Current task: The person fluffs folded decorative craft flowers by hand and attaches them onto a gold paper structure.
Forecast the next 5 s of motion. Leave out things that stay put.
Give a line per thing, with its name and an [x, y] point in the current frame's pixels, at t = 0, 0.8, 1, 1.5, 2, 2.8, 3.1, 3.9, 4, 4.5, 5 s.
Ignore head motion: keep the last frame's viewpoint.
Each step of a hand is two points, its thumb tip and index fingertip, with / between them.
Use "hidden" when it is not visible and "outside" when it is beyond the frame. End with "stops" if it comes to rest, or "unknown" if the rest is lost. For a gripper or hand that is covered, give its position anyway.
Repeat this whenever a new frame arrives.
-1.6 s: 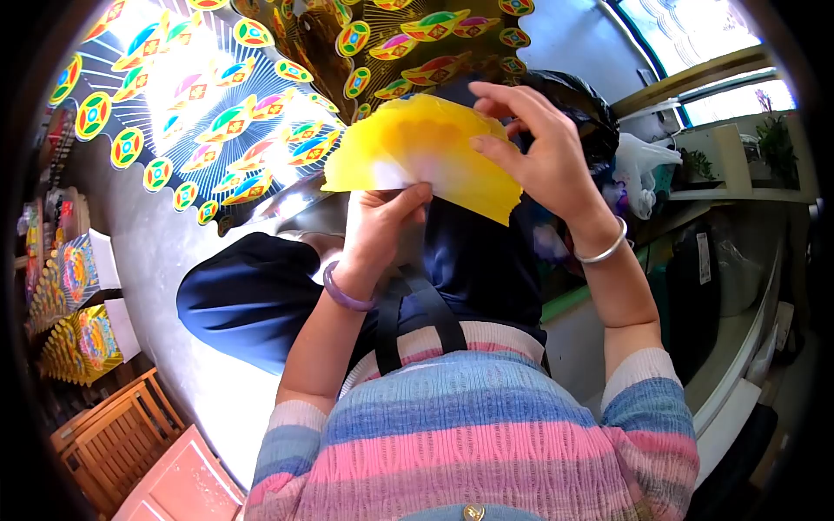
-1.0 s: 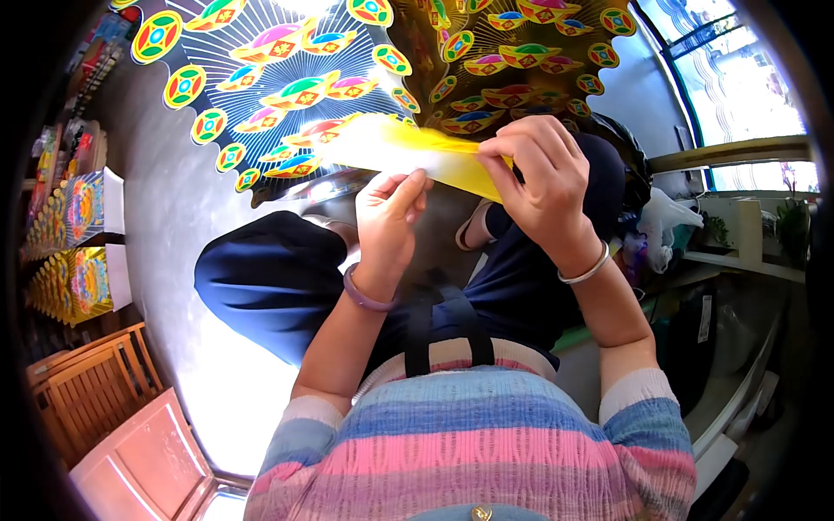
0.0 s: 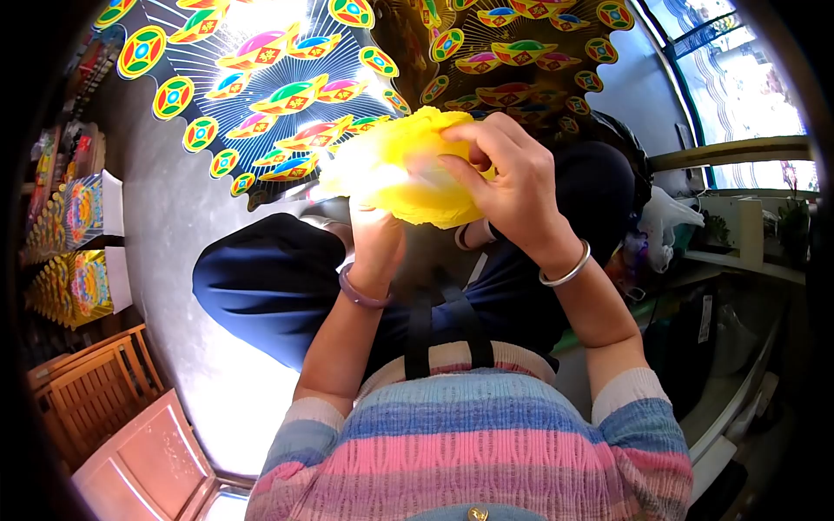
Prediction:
yellow craft flower with red center: [410, 165] [409, 172] [406, 173] [402, 170] [401, 167] [397, 174] [393, 180] [406, 183] [409, 189] [426, 181] [432, 177]
left hand: [403, 173]/[399, 140] [393, 169]/[396, 136] [398, 171]/[391, 138] [389, 169]/[385, 141] [389, 174]/[378, 142] [394, 182]/[382, 142] [376, 186]/[374, 148] [409, 190]/[395, 158] [409, 186]/[397, 156] [404, 200]/[409, 186] [406, 213]/[409, 210]
right hand: [450, 162]/[458, 141] [451, 152]/[454, 129] [455, 148]/[460, 136] [455, 164]/[459, 163] [452, 152]/[460, 134] [441, 166]/[455, 157] [440, 177]/[452, 170] [438, 181]/[445, 164] [438, 187]/[441, 170] [437, 202]/[457, 184] [446, 209]/[453, 187]

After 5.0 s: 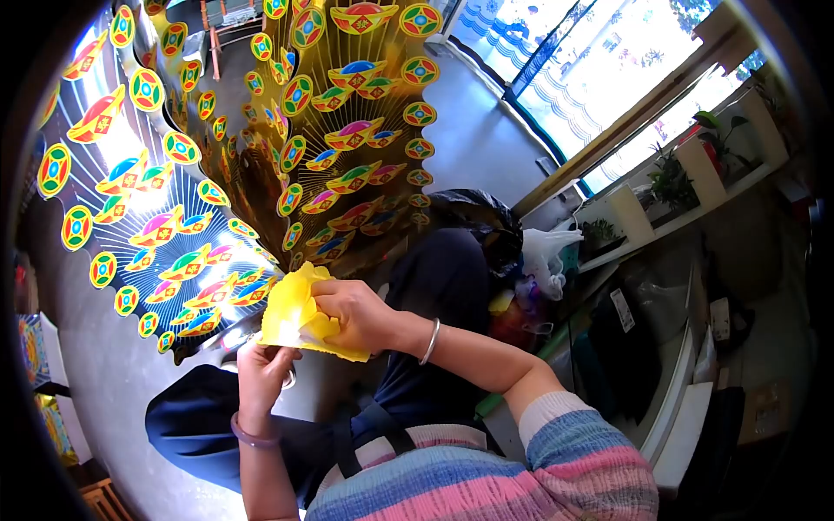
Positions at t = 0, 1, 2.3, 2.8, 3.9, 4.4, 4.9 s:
yellow craft flower with red center: [302, 313] [313, 336] [319, 329] [315, 322] [277, 374] [306, 352] [335, 312]
left hand: [293, 346]/[296, 342] [295, 346]/[299, 348] [303, 347]/[299, 345] [293, 361]/[297, 353] [249, 352]/[263, 315] [267, 351]/[277, 315] [310, 325]/[310, 314]
right hand: [317, 335]/[317, 317] [323, 345]/[321, 335] [321, 338]/[311, 330] [316, 310]/[304, 324] [304, 281]/[289, 278] [325, 340]/[300, 320] [353, 301]/[334, 283]

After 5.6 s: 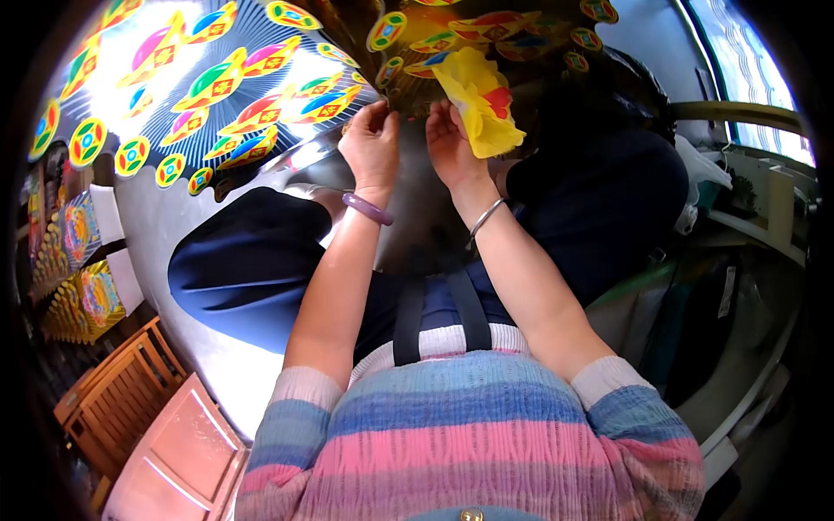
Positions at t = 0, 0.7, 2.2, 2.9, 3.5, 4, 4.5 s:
yellow craft flower with red center: [478, 100] [462, 95] [418, 96] [428, 94] [441, 90] stops
left hand: [392, 113]/[382, 106] [392, 114]/[386, 105] [376, 119]/[376, 111] [374, 114]/[376, 109] [374, 109]/[372, 106] [379, 110]/[376, 108] [381, 110]/[377, 109]
right hand: [459, 107]/[452, 98] [446, 101]/[444, 93] [406, 104]/[409, 83] [391, 111]/[395, 103] [409, 105]/[411, 100] stops

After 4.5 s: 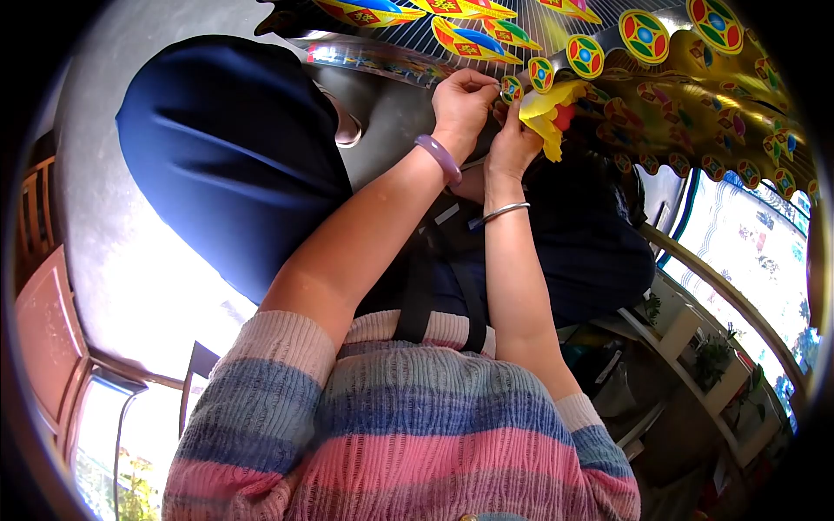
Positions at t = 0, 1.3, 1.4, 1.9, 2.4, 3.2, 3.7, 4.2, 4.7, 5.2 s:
yellow craft flower with red center: [550, 115] [548, 121] [548, 120] [551, 117] [528, 116] [490, 110] [509, 133] [510, 129] [493, 125] [485, 120]
left hand: [500, 88]/[497, 83] [514, 103]/[508, 87] [514, 102]/[510, 87] [545, 134]/[530, 83] [513, 118]/[477, 90] [555, 122]/[577, 89] [516, 123]/[530, 121] [520, 114]/[542, 116] [533, 99]/[519, 87] [521, 94]/[514, 77]
right hand: [512, 101]/[516, 95] [494, 98]/[509, 83] [494, 98]/[509, 83] [515, 95]/[502, 76] [538, 109]/[520, 83] [519, 102]/[509, 82] [524, 94]/[520, 90] [519, 93]/[515, 90] stops

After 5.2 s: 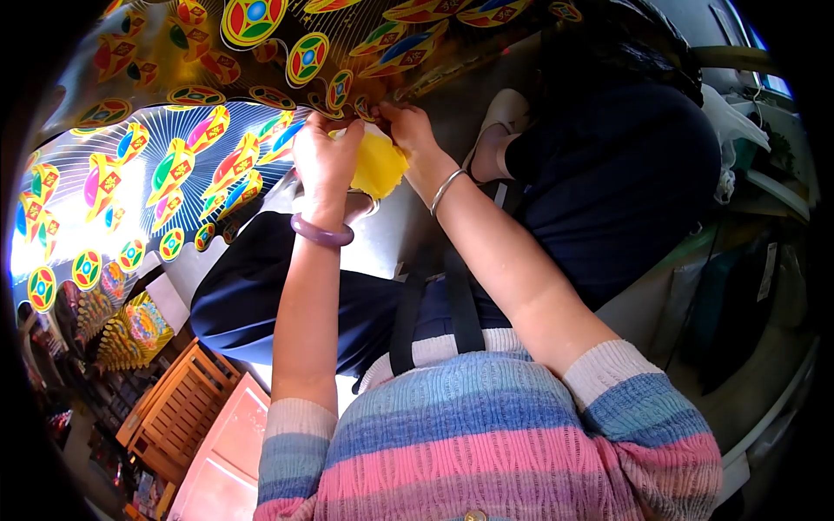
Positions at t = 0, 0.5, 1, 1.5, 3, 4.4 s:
left hand: [358, 121]/[344, 113] [355, 121]/[347, 114] [356, 120]/[350, 114] [357, 122]/[351, 115] [347, 120]/[352, 122] [340, 134]/[336, 136]
right hand: [381, 101]/[373, 106] [377, 108]/[380, 92] [378, 118]/[375, 112] [375, 123]/[373, 113] [368, 125]/[367, 130] [361, 145]/[353, 133]

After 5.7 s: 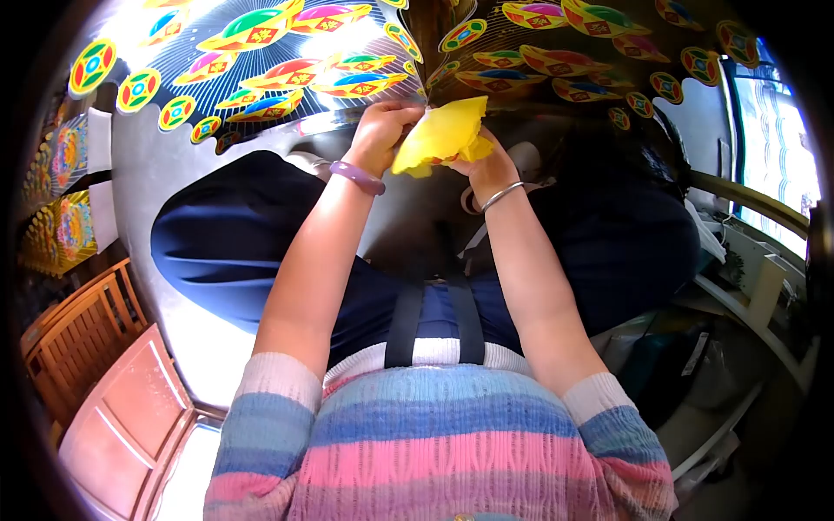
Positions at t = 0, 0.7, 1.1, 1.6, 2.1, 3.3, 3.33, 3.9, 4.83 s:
yellow craft flower with red center: [443, 134] [446, 137] [443, 135] [427, 122] [432, 127] [430, 115] [429, 115] [439, 116] [462, 108]
gold paper structure with colorful coin and ingot prints: [414, 46] [414, 46] [414, 46] [414, 46] [414, 46] [414, 46] [414, 46] [414, 46] outside
left hand: [422, 108]/[427, 112] [414, 109]/[427, 110] [417, 178]/[421, 173] [403, 136]/[386, 92] [398, 130]/[400, 129] [380, 137]/[375, 135] [387, 143]/[381, 137] [371, 112]/[371, 104] [254, 130]/[256, 126]
right hand: [444, 122]/[431, 115] [474, 142]/[464, 96] [470, 75]/[483, 66] [454, 143]/[474, 98] [448, 160]/[469, 136] [468, 108]/[479, 97] [470, 110]/[483, 97] [501, 111]/[502, 95] [666, 64]/[660, 58]

